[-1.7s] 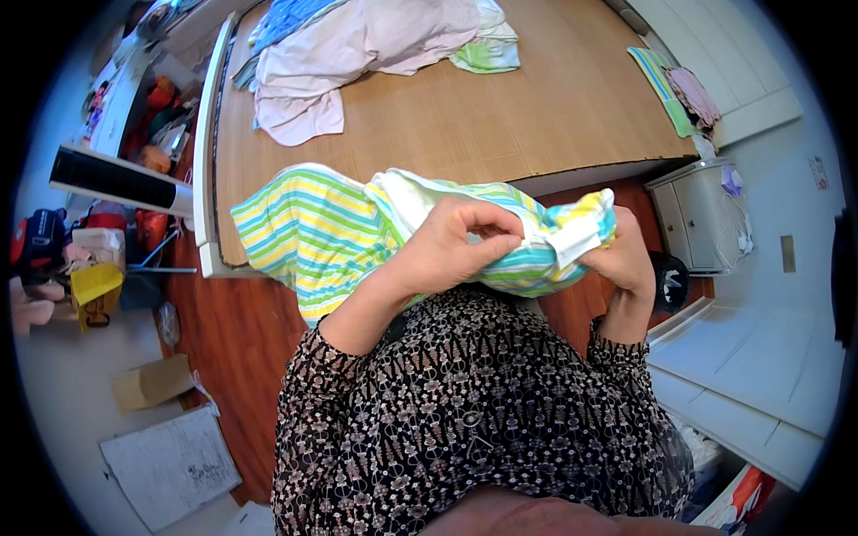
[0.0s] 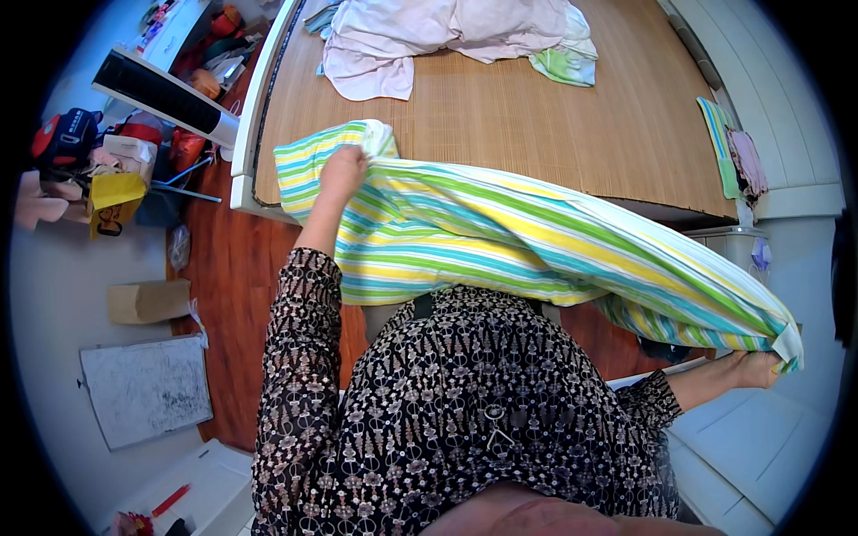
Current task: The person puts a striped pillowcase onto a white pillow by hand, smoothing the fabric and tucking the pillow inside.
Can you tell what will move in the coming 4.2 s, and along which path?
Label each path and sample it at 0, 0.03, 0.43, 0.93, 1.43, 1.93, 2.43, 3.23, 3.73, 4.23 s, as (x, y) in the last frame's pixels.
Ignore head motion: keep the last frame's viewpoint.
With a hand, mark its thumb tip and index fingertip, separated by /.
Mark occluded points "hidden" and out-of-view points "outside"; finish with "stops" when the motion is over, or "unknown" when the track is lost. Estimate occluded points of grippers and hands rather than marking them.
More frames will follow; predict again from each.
green, yellow and blue striped pillowcase: (503, 239) (502, 238) (514, 238) (515, 236) (465, 252) (456, 252) (439, 256) (452, 255) (452, 262) (451, 262)
left hand: (366, 168)/(363, 153) (373, 168)/(372, 148) (473, 180)/(489, 144) (430, 202)/(429, 191) (491, 196)/(479, 183) (428, 206)/(426, 184) (417, 279)/(382, 267) (457, 272)/(451, 261) (429, 273)/(430, 257) (417, 256)/(407, 258)
right hand: (788, 345)/(786, 341) (787, 344)/(786, 341) (786, 349)/(788, 343) (756, 288)/(757, 277) (491, 200)/(475, 127) (492, 233)/(509, 219) (498, 249)/(487, 210) (471, 280)/(467, 259) (462, 277)/(454, 252) (457, 276)/(453, 255)

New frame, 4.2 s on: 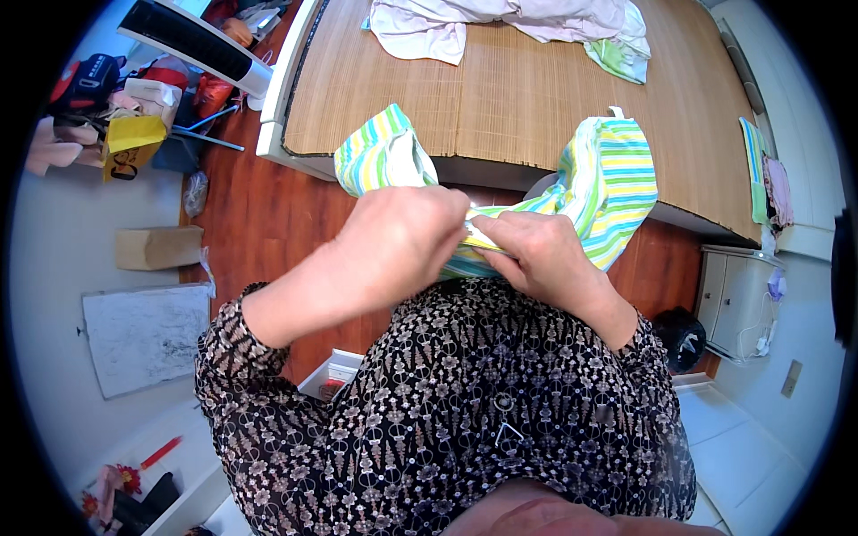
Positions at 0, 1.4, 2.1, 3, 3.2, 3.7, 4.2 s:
green, yellow and blue striped pillowcase: (483, 236) (475, 236) (470, 214) (467, 219) (465, 80) outside (492, 68)
left hand: (450, 225)/(440, 226) (303, 227)/(301, 213) (194, 266)/(201, 257) (182, 248)/(184, 234) (83, 144)/(86, 123) (118, 129)/(126, 108) (294, 184)/(300, 189)
right hand: (486, 250)/(485, 229) (528, 281)/(514, 251) (651, 156)/(645, 146) (702, 212)/(697, 204) (789, 97)/(788, 91) (794, 172)/(794, 155) (606, 167)/(611, 147)

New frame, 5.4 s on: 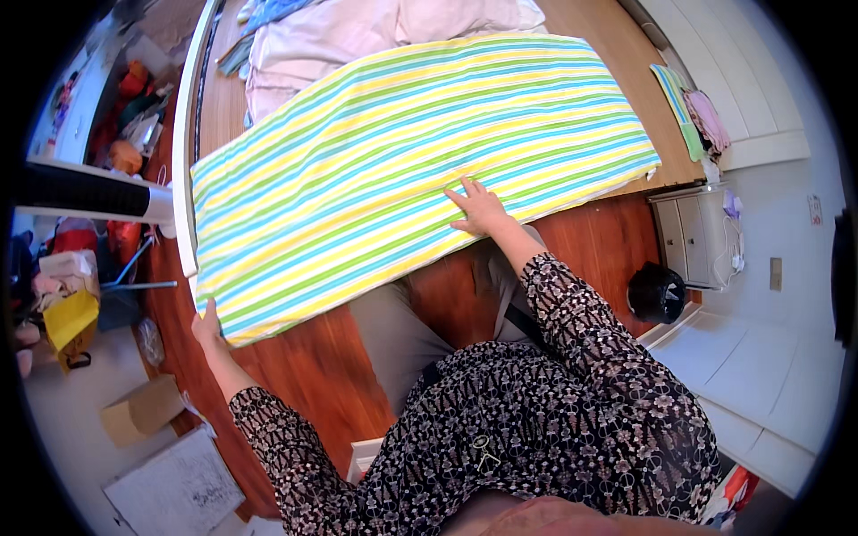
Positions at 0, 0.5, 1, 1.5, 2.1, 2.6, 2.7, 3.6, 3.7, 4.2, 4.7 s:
green, yellow and blue striped pillowcase: (422, 158) (424, 154) (413, 147) (407, 138) (433, 142) (437, 152) (437, 152) (440, 151) (439, 144) (465, 129) (459, 143)
left hand: (212, 298)/(214, 300) (232, 308)/(234, 305) (230, 284)/(233, 286) (234, 244)/(233, 237) (392, 249)/(377, 230) (371, 290)/(352, 261) (366, 289)/(341, 260) (329, 245)/(316, 236) (341, 240)/(321, 228) (456, 217)/(439, 181) (365, 219)/(356, 224)
right hand: (454, 223)/(448, 188) (443, 229)/(434, 216) (432, 234)/(421, 221) (405, 243)/(394, 228) (415, 248)/(412, 236) (381, 240)/(384, 227) (379, 240)/(380, 227) (382, 249)/(385, 224) (383, 249)/(387, 224) (417, 232)/(416, 217) (477, 172)/(486, 151)

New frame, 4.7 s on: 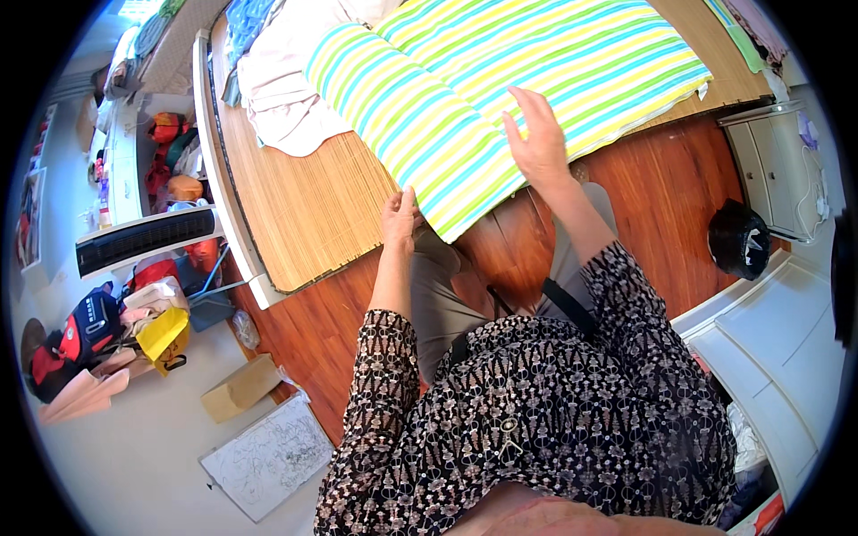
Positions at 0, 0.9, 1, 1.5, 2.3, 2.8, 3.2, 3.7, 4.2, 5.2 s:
green, yellow and blue striped pillowcase: (489, 87) (486, 109) (483, 113) (515, 105) (509, 106) (509, 95) (445, 119) (432, 130) (432, 137) (426, 135)
left hand: (410, 188)/(406, 192) (425, 203)/(408, 195) (437, 197)/(419, 186) (512, 177)/(497, 150) (456, 205)/(459, 201) (447, 160)/(436, 152) (364, 181)/(352, 167) (368, 203)/(352, 187) (358, 188)/(336, 183) (427, 219)/(430, 207)
right hand: (504, 120)/(508, 94) (445, 186)/(439, 169) (447, 182)/(440, 171) (505, 196)/(496, 187) (549, 204)/(536, 203) (532, 158)/(532, 151) (433, 171)/(430, 167) (547, 158)/(564, 163) (549, 145)/(552, 139) (441, 247)/(429, 218)

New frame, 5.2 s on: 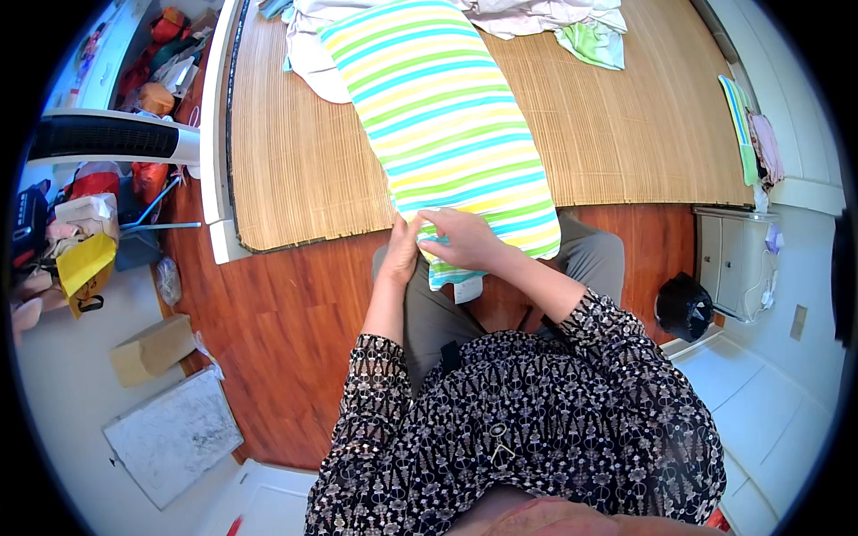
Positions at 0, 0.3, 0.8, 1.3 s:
left hand: (417, 212)/(417, 200) (440, 206)/(424, 193) (442, 223)/(418, 207) (475, 208)/(461, 178)
right hand: (428, 244)/(423, 211) (496, 142)/(521, 79) (430, 126)/(431, 92) (487, 116)/(504, 107)

